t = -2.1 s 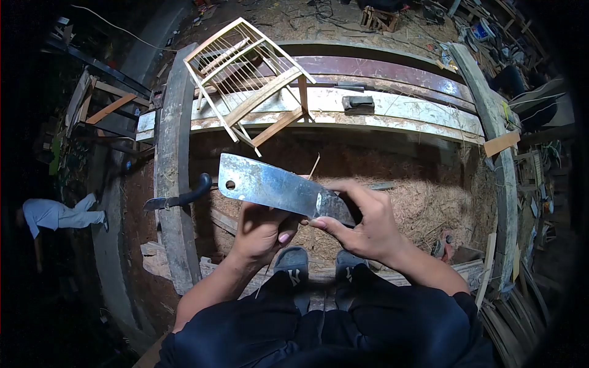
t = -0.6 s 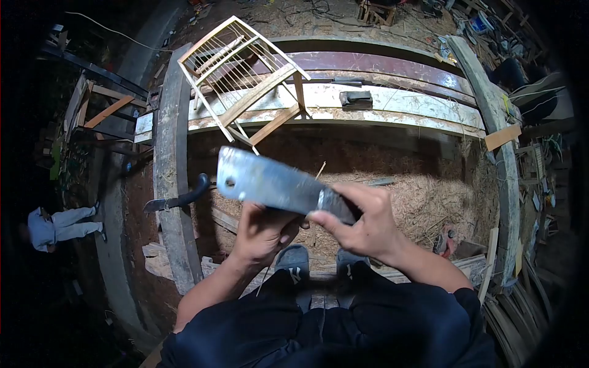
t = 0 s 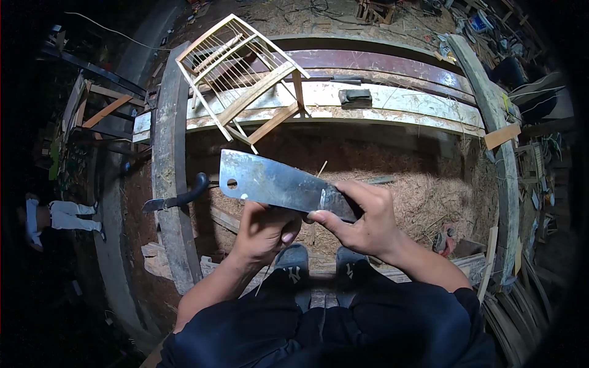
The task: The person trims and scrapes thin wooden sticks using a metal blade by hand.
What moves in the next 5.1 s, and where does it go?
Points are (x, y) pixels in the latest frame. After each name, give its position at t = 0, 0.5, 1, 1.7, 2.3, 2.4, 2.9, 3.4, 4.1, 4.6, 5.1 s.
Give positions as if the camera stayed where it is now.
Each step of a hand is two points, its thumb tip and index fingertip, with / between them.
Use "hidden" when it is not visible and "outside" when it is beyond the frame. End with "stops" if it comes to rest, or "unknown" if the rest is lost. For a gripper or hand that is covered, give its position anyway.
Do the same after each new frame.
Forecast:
metal cleaver: (287, 187) (282, 193) (284, 192) (281, 198) (285, 184) (281, 194) (355, 120) (279, 199) (280, 199) (283, 189) (286, 180)
left hand: (296, 204)/(300, 202) (291, 202)/(300, 208) (295, 208)/(299, 204) (292, 207)/(298, 205) (293, 205)/(297, 200) (294, 208)/(298, 205) (298, 199)/(310, 185) (295, 210)/(296, 212) (297, 216)/(297, 207) (296, 213)/(298, 214) (304, 208)/(307, 207)
right hand: (314, 219)/(331, 195) (308, 223)/(325, 196) (312, 221)/(330, 194) (308, 223)/(328, 197) (309, 218)/(330, 196) (306, 222)/(327, 201) (357, 165)/(362, 168) (310, 224)/(324, 200) (308, 224)/(327, 199) (311, 220)/(327, 196) (313, 206)/(335, 189)

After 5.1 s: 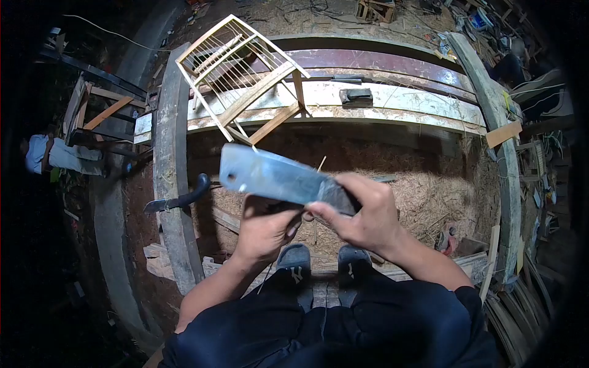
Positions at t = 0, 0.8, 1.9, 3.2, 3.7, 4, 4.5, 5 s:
metal cleaver: (287, 180) (278, 190) (360, 138) (298, 185) (295, 190) (290, 197) (300, 179) (294, 192)
thin wooden stick: (289, 224) (281, 223) (296, 216) (310, 206) (302, 208) (301, 211) (301, 212) (296, 218)
left hand: (305, 208)/(308, 207) (297, 197)/(302, 185) (309, 201)/(313, 189) (309, 209)/(312, 210) (298, 201)/(297, 187) (299, 212)/(301, 201) (308, 209)/(309, 201) (303, 213)/(306, 203)
right hand: (314, 206)/(337, 189) (313, 219)/(327, 191) (328, 180)/(324, 180) (317, 213)/(335, 198) (316, 208)/(341, 199) (310, 221)/(338, 206) (315, 215)/(338, 202) (317, 212)/(339, 196)

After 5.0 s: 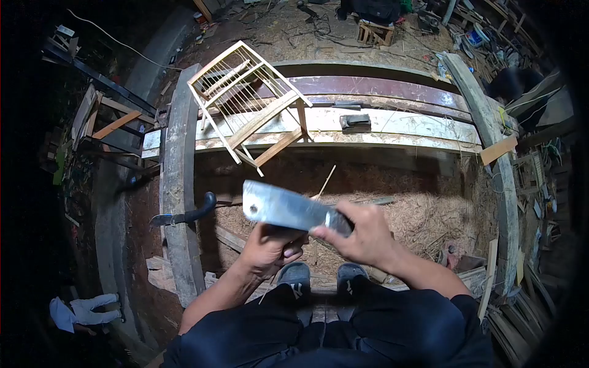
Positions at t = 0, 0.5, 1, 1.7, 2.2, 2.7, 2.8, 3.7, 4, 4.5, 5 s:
metal cleaver: (295, 210) (299, 203) (306, 188) (328, 174) (308, 186) (385, 154) (378, 151) (400, 150) (401, 150) (399, 150) (370, 161)
thin wooden stick: (297, 233) (297, 233) (297, 232) (301, 227) (300, 229) (306, 230) (307, 229) (314, 226) (314, 226) (312, 226) (309, 227)
left hand: (303, 228)/(307, 220) (303, 228)/(305, 225) (307, 229)/(311, 223) (310, 220)/(315, 200) (304, 225)/(311, 221) (314, 225)/(320, 207) (313, 227)/(319, 210) (309, 216)/(313, 213) (306, 212)/(312, 212) (306, 212)/(309, 219) (306, 215)/(308, 226)
right hand: (315, 227)/(336, 214) (317, 227)/(339, 211) (322, 215)/(350, 211) (341, 213)/(359, 174) (329, 221)/(347, 201) (359, 174)/(353, 175) (351, 176)/(347, 181) (366, 166)/(363, 171) stops

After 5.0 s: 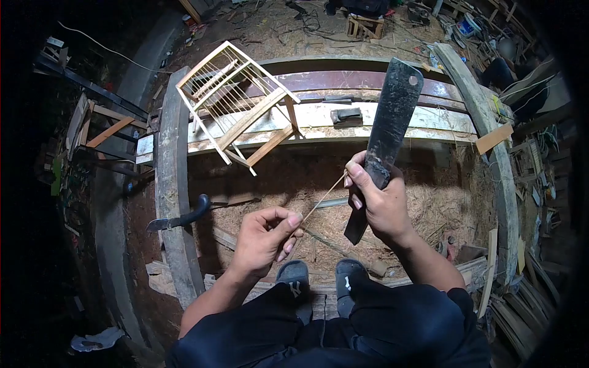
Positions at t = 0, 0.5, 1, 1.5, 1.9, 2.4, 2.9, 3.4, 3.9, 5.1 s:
metal cleaver: (359, 156) (330, 169) (304, 182) (290, 202) (289, 203) (362, 142) (341, 166) (288, 208) (290, 207) (282, 215)
thin wooden stick: (300, 225) (301, 227) (297, 213) (298, 212) (291, 219) (297, 220) (294, 233) hidden hidden hidden
left hand: (296, 214)/(299, 224) (300, 217)/(307, 214) (298, 215)/(301, 207) (284, 220)/(277, 208) (293, 215)/(296, 208) (302, 217)/(308, 204) (306, 214)/(312, 205) (294, 224)/(297, 223) (294, 225)/(288, 215) (299, 245)/(299, 225)

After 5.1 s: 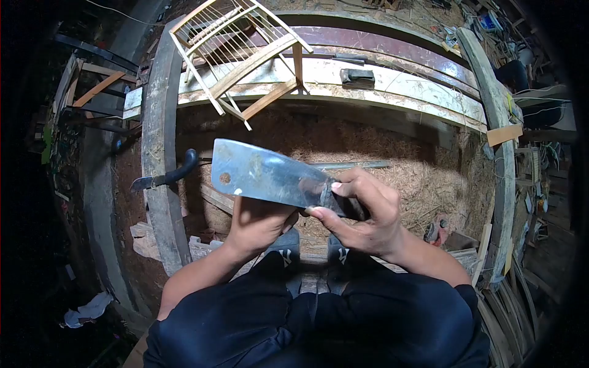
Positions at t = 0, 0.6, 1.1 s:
left hand: (299, 215)/(301, 192) (298, 217)/(302, 206) (299, 216)/(302, 207)

